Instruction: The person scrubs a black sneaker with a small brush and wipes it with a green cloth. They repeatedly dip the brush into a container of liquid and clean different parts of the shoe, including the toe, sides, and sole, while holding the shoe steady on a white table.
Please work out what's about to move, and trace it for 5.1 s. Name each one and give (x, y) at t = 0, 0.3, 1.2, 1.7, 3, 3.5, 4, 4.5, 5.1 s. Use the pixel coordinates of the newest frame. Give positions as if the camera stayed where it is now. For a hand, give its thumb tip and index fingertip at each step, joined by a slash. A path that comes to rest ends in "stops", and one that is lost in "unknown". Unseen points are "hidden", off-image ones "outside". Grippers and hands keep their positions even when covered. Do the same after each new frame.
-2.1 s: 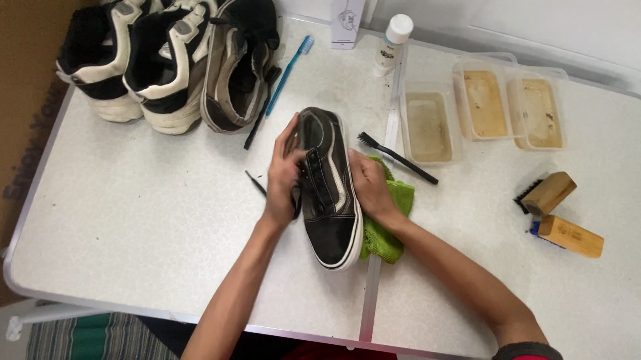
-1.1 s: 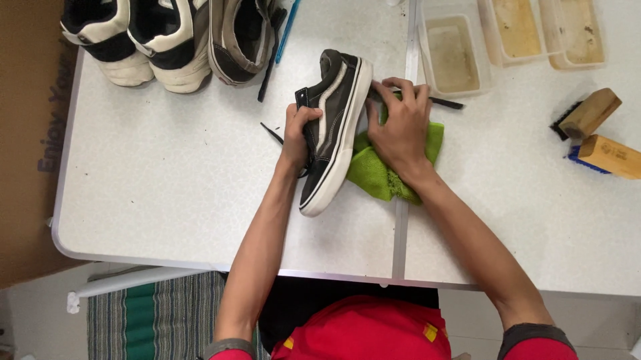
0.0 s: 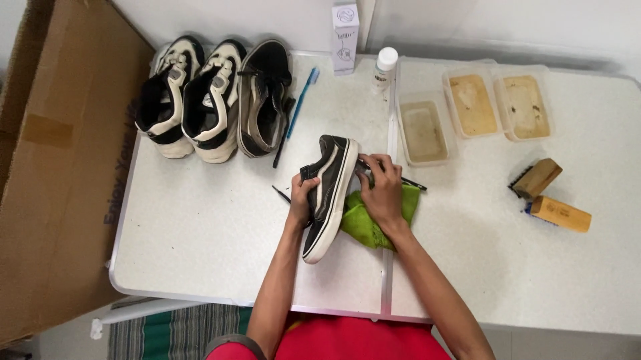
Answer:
black sneaker with white stripe: (329, 198) (337, 200) (363, 179) (368, 175) (363, 188) (339, 210) (335, 202) stops
small black brush: (395, 177) (399, 176) (430, 180) (443, 158) (460, 196) (432, 208) (438, 192) stops
left hand: (320, 174)/(318, 177) (335, 187)/(332, 180) (395, 183)/(383, 187) (393, 160)/(384, 167) (441, 181)/(423, 195) (409, 171)/(388, 189) (407, 170)/(385, 186) stops
right hand: (359, 172)/(360, 157) (365, 169)/(366, 150) (419, 166)/(419, 147) (427, 142)/(422, 138) (447, 178)/(454, 199) (417, 189)/(424, 218) (420, 170)/(425, 195) (430, 178)/(428, 173) (430, 177)/(427, 171)

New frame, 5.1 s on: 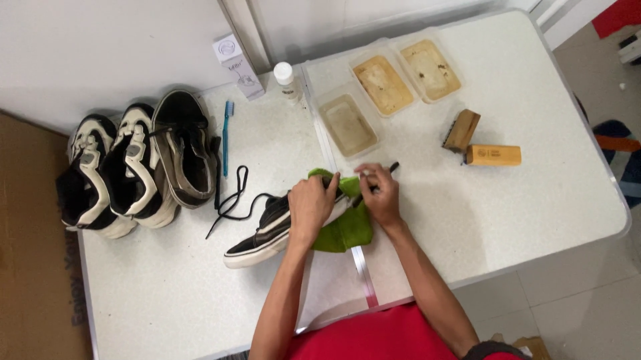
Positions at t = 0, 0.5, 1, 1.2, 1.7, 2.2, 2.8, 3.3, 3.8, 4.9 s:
small black brush: (375, 185) (372, 193) (366, 198) (363, 190) (376, 193) (376, 193) (368, 195) (367, 202) (371, 192) (371, 190)
left hand: (339, 175)/(323, 194) (336, 173)/(323, 201) (337, 170)/(323, 200) (338, 174)/(329, 205) (337, 174)/(326, 207) (338, 172)/(327, 207) (338, 175)/(328, 209) (335, 177)/(326, 207) stops
right hand: (360, 175)/(354, 171) (364, 176)/(353, 174) (362, 184)/(343, 179) (358, 178)/(339, 175) (357, 183)/(353, 175) (357, 180)/(354, 169) (358, 179)/(345, 172) (350, 192)/(339, 182) (359, 179)/(348, 171) (360, 176)/(349, 170)

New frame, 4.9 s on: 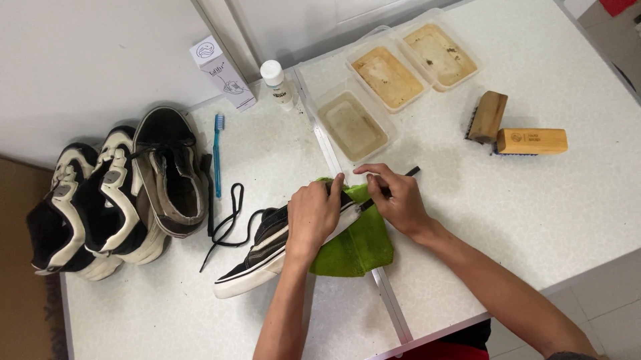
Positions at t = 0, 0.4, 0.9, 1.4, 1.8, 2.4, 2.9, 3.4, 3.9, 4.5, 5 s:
right hand: (371, 175)/(357, 169) (368, 184)/(353, 177) (370, 175)/(356, 170) (357, 194)/(351, 181) (361, 189)/(351, 182) (370, 179)/(357, 177) (371, 182)/(356, 176) (366, 212)/(352, 182) (356, 207)/(358, 207) (361, 206)/(373, 209) (356, 214)/(368, 215)

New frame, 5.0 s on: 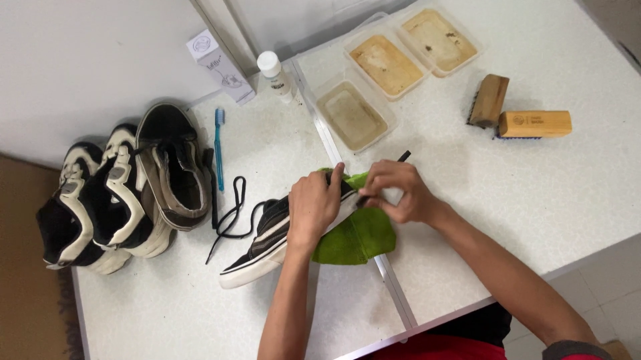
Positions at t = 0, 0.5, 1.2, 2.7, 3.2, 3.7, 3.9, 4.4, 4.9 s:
small black brush: (383, 180) (385, 177) (386, 173) (385, 178) (383, 178) (391, 170) (385, 174) (386, 169) (385, 175)

